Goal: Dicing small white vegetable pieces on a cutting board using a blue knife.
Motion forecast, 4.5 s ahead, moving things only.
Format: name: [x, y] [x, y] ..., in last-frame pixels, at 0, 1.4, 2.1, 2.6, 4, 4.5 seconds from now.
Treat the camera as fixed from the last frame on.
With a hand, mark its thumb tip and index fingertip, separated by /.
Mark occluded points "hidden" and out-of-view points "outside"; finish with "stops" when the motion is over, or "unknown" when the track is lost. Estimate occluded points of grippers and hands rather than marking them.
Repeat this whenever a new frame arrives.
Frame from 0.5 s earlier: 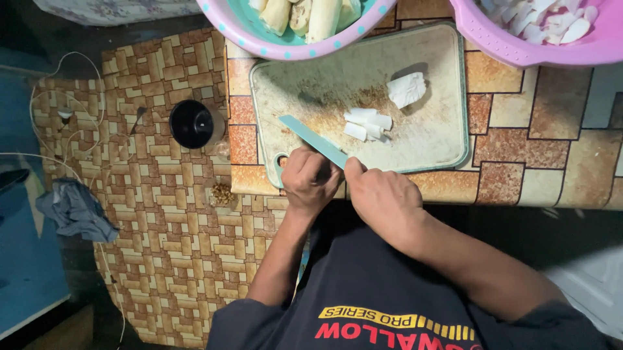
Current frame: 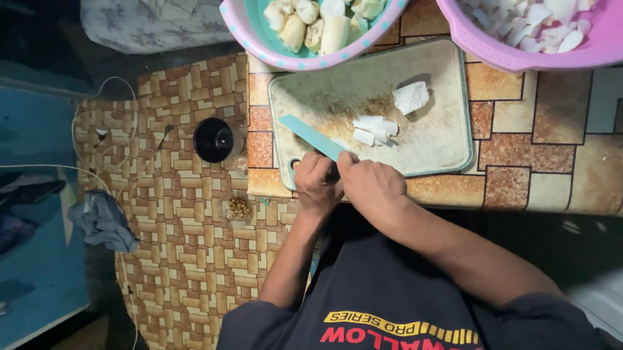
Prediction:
light blue cleaver knife: [325, 146] [344, 162] [335, 143] [351, 153] [317, 135] [373, 145]
small white vegetable chunk: hidden hidden [338, 146] [336, 151] hidden [332, 171]
left hand: [341, 163]/[333, 171] [337, 161]/[330, 171] [338, 157]/[336, 158] stops
right hand: [357, 172]/[358, 170] [383, 191]/[381, 196] [361, 165]/[364, 164] [376, 177]/[382, 180] [347, 167]/[347, 164] [398, 170]/[406, 172]

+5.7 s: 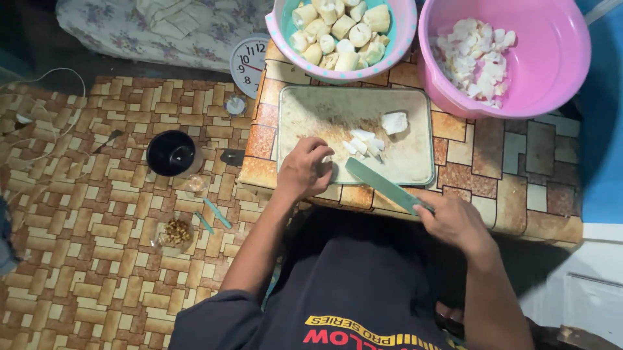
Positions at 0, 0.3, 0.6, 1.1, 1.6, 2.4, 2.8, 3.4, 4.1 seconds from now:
light blue cleaver knife: [394, 192] [405, 177] [426, 176] [436, 217] [432, 207] [385, 192] [379, 192] [377, 196] [530, 109]
left hand: [329, 165]/[331, 155] [329, 166]/[331, 158] [336, 157]/[333, 153] [360, 149]/[358, 143] [356, 154]/[382, 118] [361, 153]/[374, 127] [355, 159]/[368, 127] [355, 153]/[367, 133] [317, 129]/[315, 118]
right hand: [417, 209]/[410, 203] [429, 187]/[427, 186] [456, 190]/[447, 184] [455, 237]/[448, 240] [445, 226]/[435, 228] [397, 209]/[388, 214] [393, 208]/[384, 212] [393, 208]/[386, 211] [544, 129]/[542, 119]

